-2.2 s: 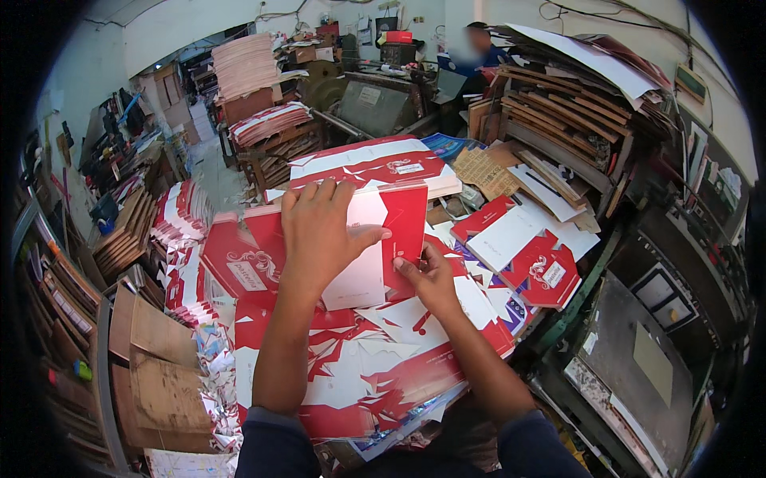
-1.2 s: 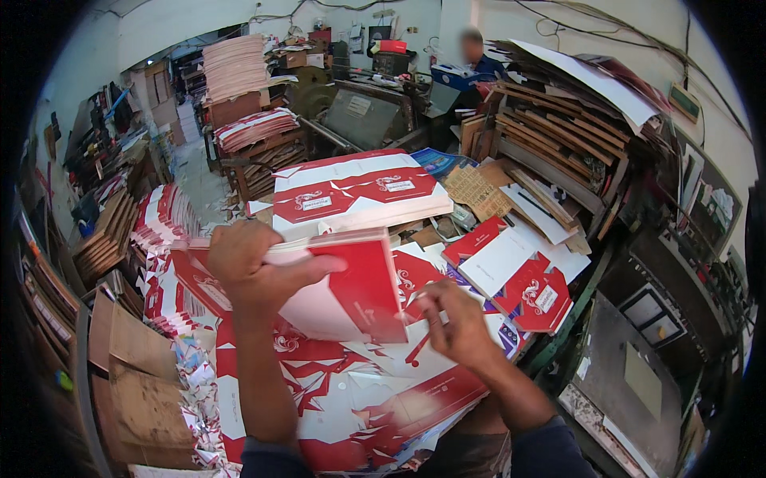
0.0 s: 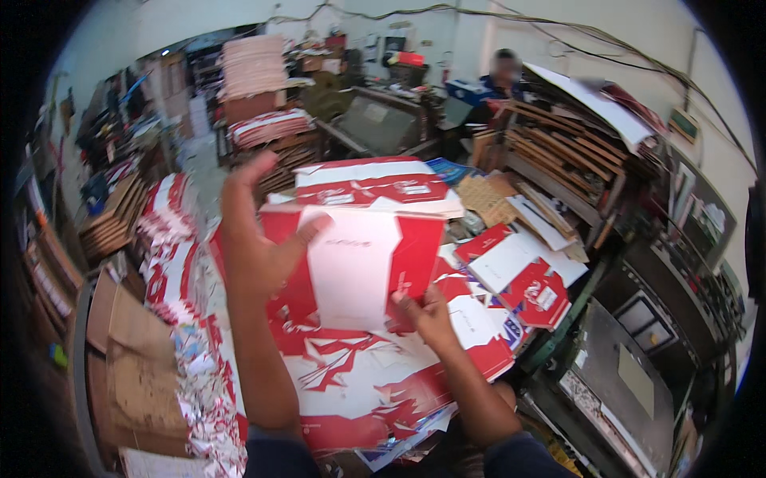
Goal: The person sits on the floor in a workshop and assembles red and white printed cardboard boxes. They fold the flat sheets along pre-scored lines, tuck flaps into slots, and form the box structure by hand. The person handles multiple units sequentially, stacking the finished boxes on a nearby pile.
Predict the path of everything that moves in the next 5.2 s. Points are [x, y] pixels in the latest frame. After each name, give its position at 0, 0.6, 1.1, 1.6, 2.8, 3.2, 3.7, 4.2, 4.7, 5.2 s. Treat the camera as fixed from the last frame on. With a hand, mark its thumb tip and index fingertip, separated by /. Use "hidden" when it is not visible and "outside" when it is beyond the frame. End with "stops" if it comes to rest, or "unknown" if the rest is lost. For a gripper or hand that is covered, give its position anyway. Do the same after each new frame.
stack of red and white die-cut box blanks: [329, 266] [351, 254] [380, 260] [397, 268] [403, 273] [397, 275] [397, 278] [385, 276] [389, 275] [418, 261]
bunch of red and white triangular cardboard offcuts: hidden hidden hidden hidden hidden [391, 243] [394, 239] [508, 154] [598, 180] hidden
left hand: [324, 223]/[270, 162] [275, 265]/[261, 243] [293, 281]/[287, 257] [404, 267]/[384, 207] [400, 242]/[394, 224] [371, 232]/[371, 212] [380, 239]/[374, 196] [383, 235]/[380, 193] [384, 233]/[387, 219] [391, 225]/[394, 210]
right hand: [397, 294]/[402, 277] [436, 274]/[446, 254] [459, 278]/[467, 259] [468, 286]/[473, 270] [432, 249]/[438, 228] [418, 266]/[424, 249] [416, 237]/[396, 199] [486, 139]/[469, 137] [592, 158]/[580, 157] [224, 296]/[209, 237]

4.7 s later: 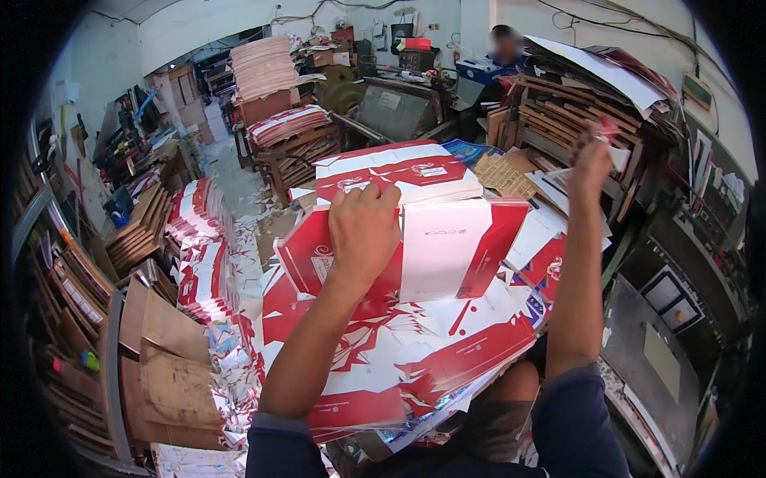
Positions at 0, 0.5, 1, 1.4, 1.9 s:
stack of red and white die-cut box blanks: [397, 253] [425, 238] [400, 253] [400, 252] [394, 251]
right hand: [595, 122]/[584, 121] [228, 276]/[216, 228] [431, 211]/[432, 209] [505, 117]/[497, 120] [421, 244]/[435, 141]

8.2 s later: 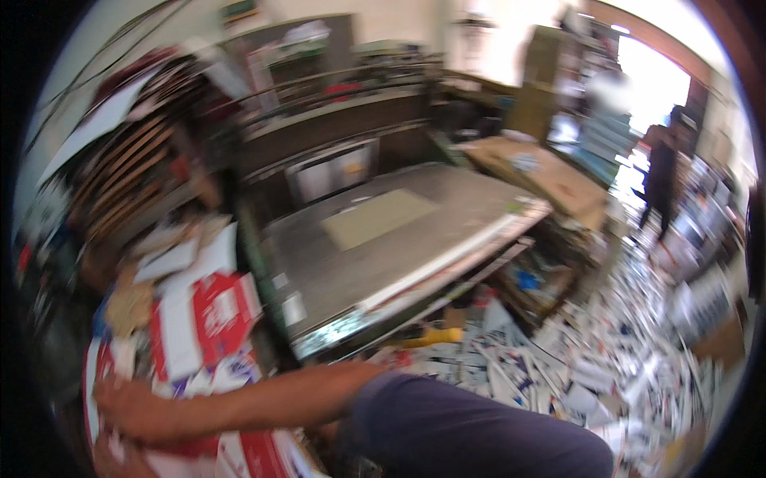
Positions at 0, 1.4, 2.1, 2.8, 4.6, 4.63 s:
stack of red and white die-cut box blanks: [162, 452] outside outside outside outside outside
small bunch of thin cardboard trimmings: hidden [130, 415] [134, 418] [168, 449] hidden hidden
right hand: [122, 425]/[107, 407] [125, 412]/[139, 413] [129, 408]/[132, 421] [160, 447]/[177, 455] [153, 410]/[179, 418] [154, 412]/[174, 415]

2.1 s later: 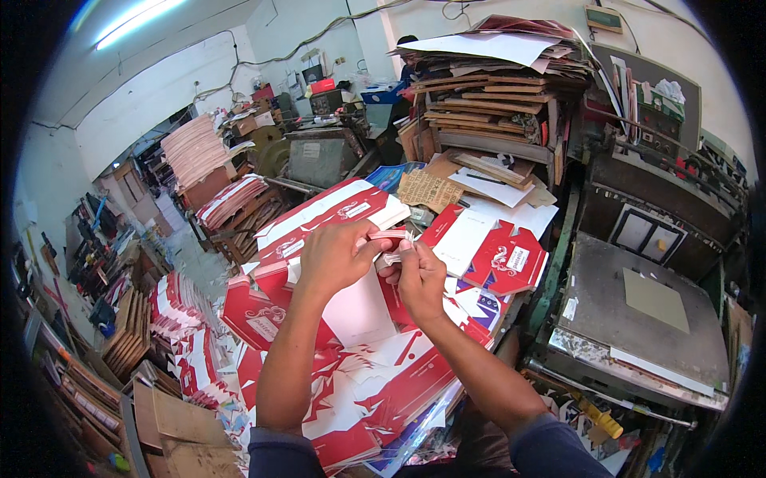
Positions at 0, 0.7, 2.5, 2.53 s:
small bunch of thin cardboard trimmings: [397, 251] [390, 292] hidden hidden
left hand: [389, 243]/[374, 237] [368, 231]/[357, 224] [383, 248]/[363, 222] [383, 248]/[364, 220]
right hand: [405, 243]/[390, 251] [388, 285]/[389, 302] [427, 264]/[434, 287] [423, 265]/[431, 281]

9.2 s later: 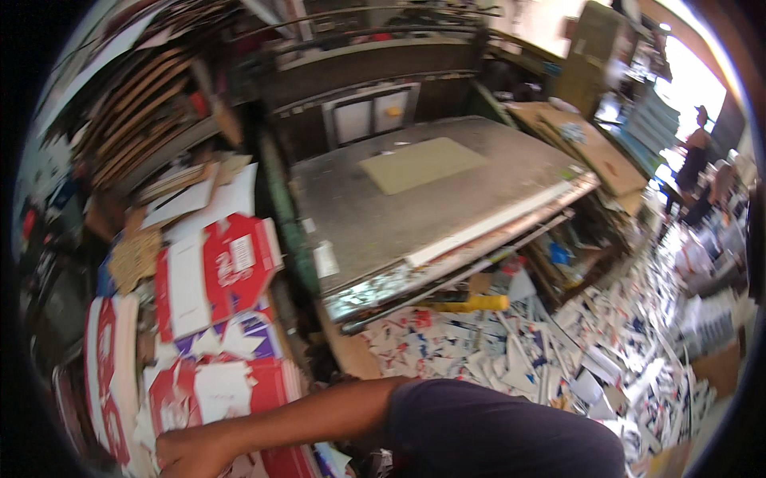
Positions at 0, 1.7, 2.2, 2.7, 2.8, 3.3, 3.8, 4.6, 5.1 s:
stack of red and white die-cut box blanks: [215, 418] hidden hidden hidden hidden [116, 465] [121, 473] [125, 469] [119, 471]

